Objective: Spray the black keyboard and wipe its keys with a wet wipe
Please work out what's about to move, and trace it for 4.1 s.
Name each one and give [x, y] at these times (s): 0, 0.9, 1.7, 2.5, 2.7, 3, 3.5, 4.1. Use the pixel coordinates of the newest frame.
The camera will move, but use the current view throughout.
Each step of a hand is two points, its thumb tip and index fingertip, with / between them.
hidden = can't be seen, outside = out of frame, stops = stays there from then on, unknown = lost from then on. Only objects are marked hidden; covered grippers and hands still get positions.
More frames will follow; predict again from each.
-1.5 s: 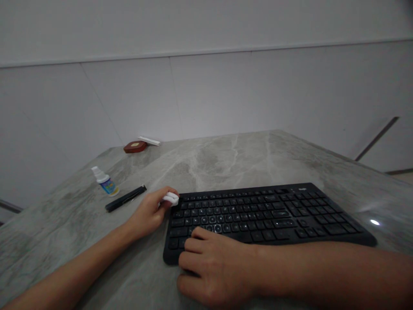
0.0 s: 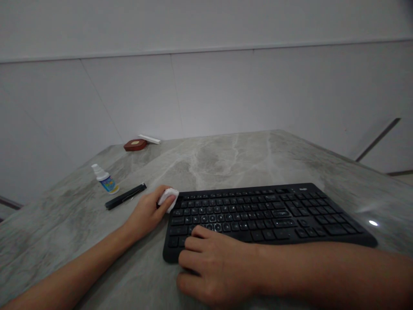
left hand: [174, 197]/[174, 196] [175, 199]/[175, 202] [174, 193]/[174, 195] [177, 196]/[174, 203] [177, 197]/[174, 204] [177, 197]/[174, 205] [177, 198]/[173, 206] [174, 195]/[173, 199]

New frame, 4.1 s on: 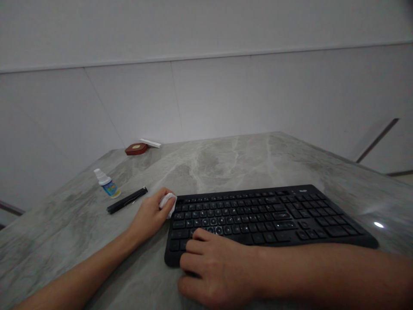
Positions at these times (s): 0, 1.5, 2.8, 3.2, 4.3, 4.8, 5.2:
right hand: [190, 295]/[197, 288] [189, 291]/[197, 286] [190, 293]/[197, 286] [189, 292]/[197, 286] [188, 291]/[196, 286] [188, 290]/[197, 287] [191, 285]/[196, 281]

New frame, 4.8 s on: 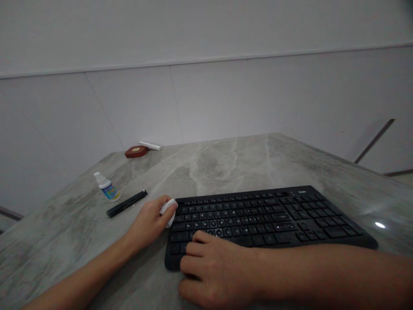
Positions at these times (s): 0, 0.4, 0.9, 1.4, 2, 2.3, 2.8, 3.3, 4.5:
white wet wipe: [169, 210] [170, 212] [167, 202] [183, 193] [180, 198] [180, 199] [181, 200] [179, 202] [180, 204]
left hand: [178, 203]/[175, 212] [175, 205]/[175, 208] [171, 203]/[174, 197] [173, 194]/[175, 187] [178, 201]/[179, 198] [171, 205]/[176, 196] [166, 210]/[177, 198] [169, 209]/[178, 200] [176, 205]/[177, 205]
right hand: [188, 294]/[197, 290] [191, 289]/[196, 284] [168, 204]/[158, 195] [184, 193]/[178, 188] [181, 199]/[173, 196] [181, 198]/[173, 196] [180, 199]/[171, 197] [180, 203]/[171, 203] [186, 202]/[176, 203]

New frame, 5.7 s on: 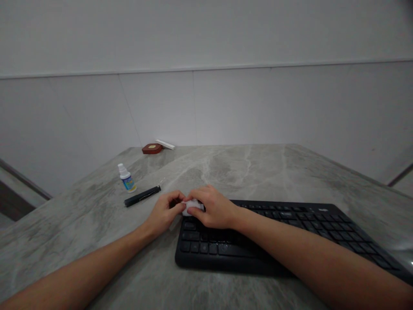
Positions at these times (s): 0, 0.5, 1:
left hand: [188, 204]/[187, 208] [189, 199]/[190, 197] [187, 196]/[186, 192]
right hand: [190, 210]/[185, 204] [190, 204]/[187, 198] [189, 206]/[188, 191]

